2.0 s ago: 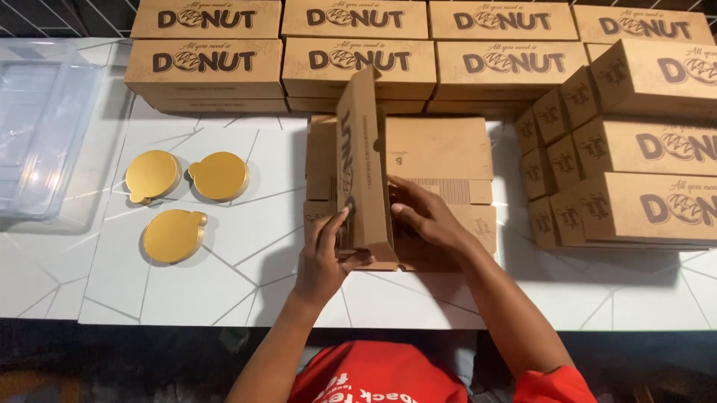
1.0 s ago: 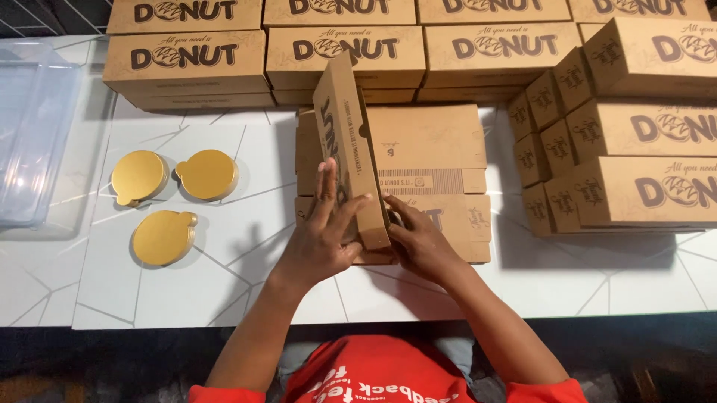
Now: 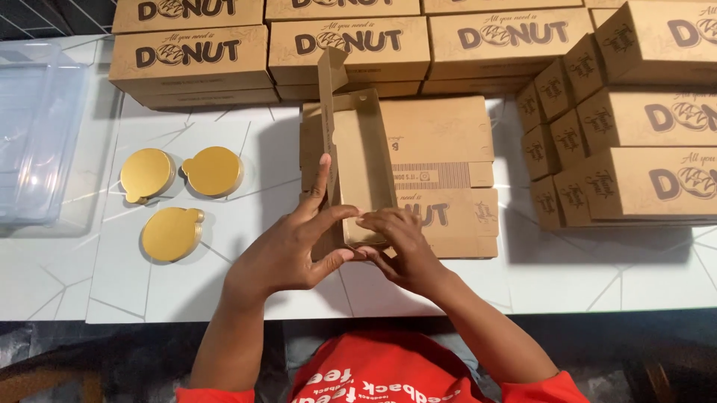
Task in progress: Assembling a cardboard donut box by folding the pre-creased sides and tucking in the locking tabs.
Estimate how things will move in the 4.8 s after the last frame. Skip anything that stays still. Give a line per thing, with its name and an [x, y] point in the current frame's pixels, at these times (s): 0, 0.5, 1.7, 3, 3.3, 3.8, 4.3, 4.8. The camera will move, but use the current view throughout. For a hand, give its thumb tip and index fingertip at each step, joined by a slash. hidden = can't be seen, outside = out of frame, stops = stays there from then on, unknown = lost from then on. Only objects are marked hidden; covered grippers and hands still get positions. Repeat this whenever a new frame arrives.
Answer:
brown cardboard donut box: [356, 160] [356, 159] [364, 157] [383, 163] [396, 163] [403, 164] stops
left hand: [353, 257]/[367, 213] [348, 244]/[350, 239] [350, 231]/[376, 221] [325, 250]/[315, 216] [324, 225]/[321, 214] [333, 221]/[332, 218] [332, 220]/[331, 218] [341, 224]/[336, 225]
right hand: [361, 250]/[360, 225] [358, 245]/[358, 243] [366, 242]/[369, 240] [327, 217]/[339, 236] [346, 214]/[355, 221] [349, 224]/[350, 229] [349, 225]/[350, 231] [353, 228]/[356, 235]

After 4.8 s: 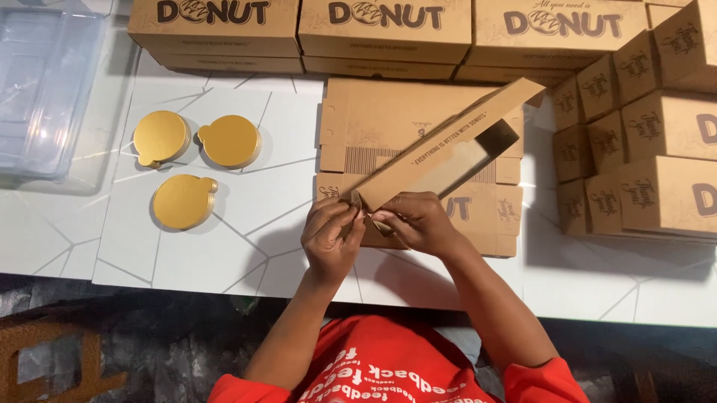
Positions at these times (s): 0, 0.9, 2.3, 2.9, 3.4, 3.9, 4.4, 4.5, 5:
brown cardboard donut box: [439, 154] [443, 150] [443, 144] [440, 143] [430, 155] [430, 180] [414, 183] [409, 183] [377, 154]
left hand: [363, 209]/[358, 210] [373, 208]/[373, 207] [369, 202]/[384, 197] [368, 199]/[382, 193] [341, 194]/[360, 165] [331, 173]/[356, 157] [311, 177]/[350, 157] [301, 177]/[339, 151] [284, 121]/[299, 54]
right hand: [376, 214]/[377, 222] [385, 196]/[391, 205] [379, 206]/[376, 211] [379, 207]/[378, 208] [386, 204]/[373, 199] [397, 168]/[385, 153] [456, 156]/[440, 148] [476, 155]/[464, 150] [477, 183]/[474, 170]

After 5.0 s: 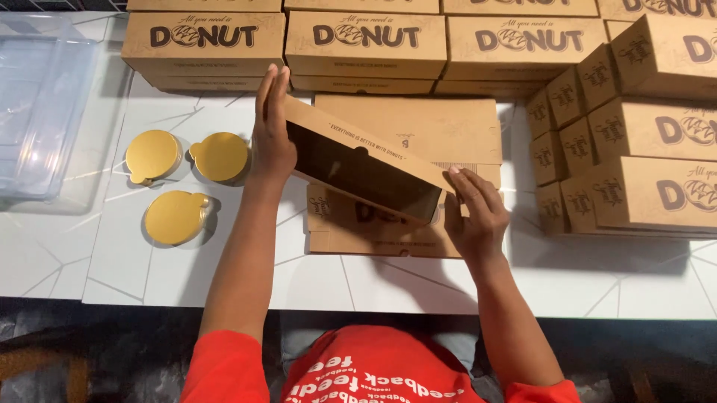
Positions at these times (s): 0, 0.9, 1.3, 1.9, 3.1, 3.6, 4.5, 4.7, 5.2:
brown cardboard donut box: [361, 162] [359, 160] [358, 155] [348, 155] stops
left hand: [271, 135]/[285, 72] [368, 201]/[364, 189] [439, 211]/[437, 206] [419, 207]/[422, 205] [423, 204]/[425, 209] [422, 207]/[428, 206] [401, 202]/[394, 213] [406, 196]/[396, 210] [418, 195]/[419, 204]
right hand: [456, 187]/[452, 174] [433, 204]/[452, 170] [432, 203]/[444, 174] [433, 207]/[435, 194] [429, 206]/[434, 198] [430, 206]/[433, 198] [419, 208]/[428, 198] [418, 205]/[435, 193] [417, 205]/[442, 173]

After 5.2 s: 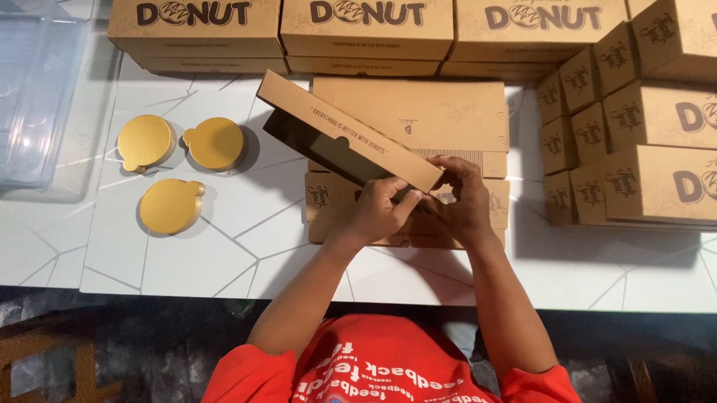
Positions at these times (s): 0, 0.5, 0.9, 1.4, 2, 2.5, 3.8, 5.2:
brown cardboard donut box: [347, 146] [387, 160] [406, 169] [406, 172] [401, 179] [403, 177] [403, 182] [399, 178]
left hand: [422, 184]/[422, 194] [300, 152]/[254, 98] [303, 169]/[313, 126] [329, 173]/[304, 126] [348, 164]/[345, 154] [348, 203]/[315, 124] [304, 201]/[324, 148] [318, 204]/[337, 181]
right hand: [420, 194]/[447, 160] [486, 165]/[497, 133] [513, 150]/[508, 117] [476, 166]/[490, 125] [472, 164]/[482, 149] [460, 178]/[496, 126] [492, 180]/[496, 135] [473, 209]/[473, 183]

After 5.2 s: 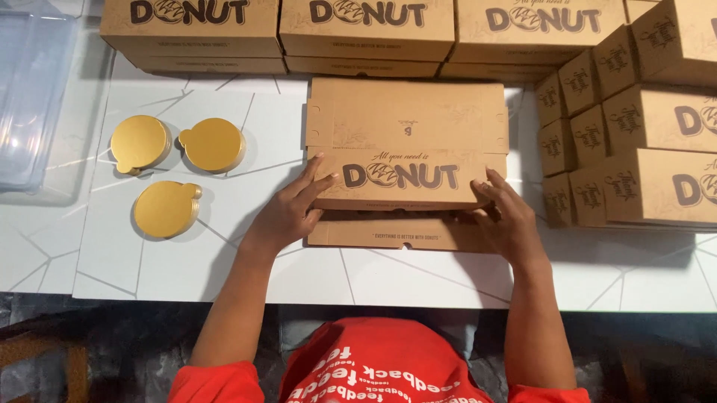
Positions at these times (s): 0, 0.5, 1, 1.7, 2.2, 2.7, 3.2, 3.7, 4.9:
left hand: [318, 205]/[338, 182] [327, 208]/[334, 177] [316, 194]/[324, 181] [290, 187]/[302, 153] [303, 198]/[320, 190] [386, 210]/[378, 147] [364, 209]/[368, 149] [364, 207]/[370, 146] [347, 196]/[314, 145]
right hand: [474, 210]/[475, 184] [473, 211]/[473, 184] [472, 211]/[470, 185] [468, 213]/[469, 187] [474, 212]/[467, 187] [422, 216]/[432, 165] [402, 209]/[410, 155] [389, 205]/[391, 155] [452, 197]/[482, 153]

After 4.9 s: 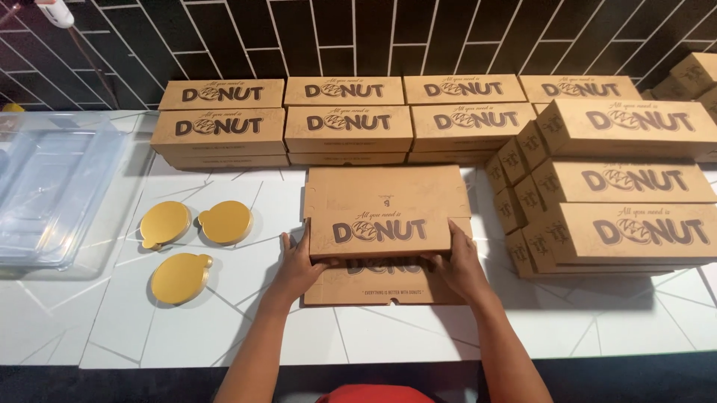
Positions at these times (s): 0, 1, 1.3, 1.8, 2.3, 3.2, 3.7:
brown cardboard donut box: [380, 233] [551, 178] [565, 176] [600, 172] [642, 167] stops
left hand: [338, 259]/[309, 218] [328, 271]/[324, 242] [327, 270]/[323, 247] [328, 267]/[323, 246] [321, 243]/[316, 221] [326, 208]/[322, 196] [303, 195]/[307, 180]
right hand: [428, 256]/[448, 217] [631, 205]/[674, 192] unknown

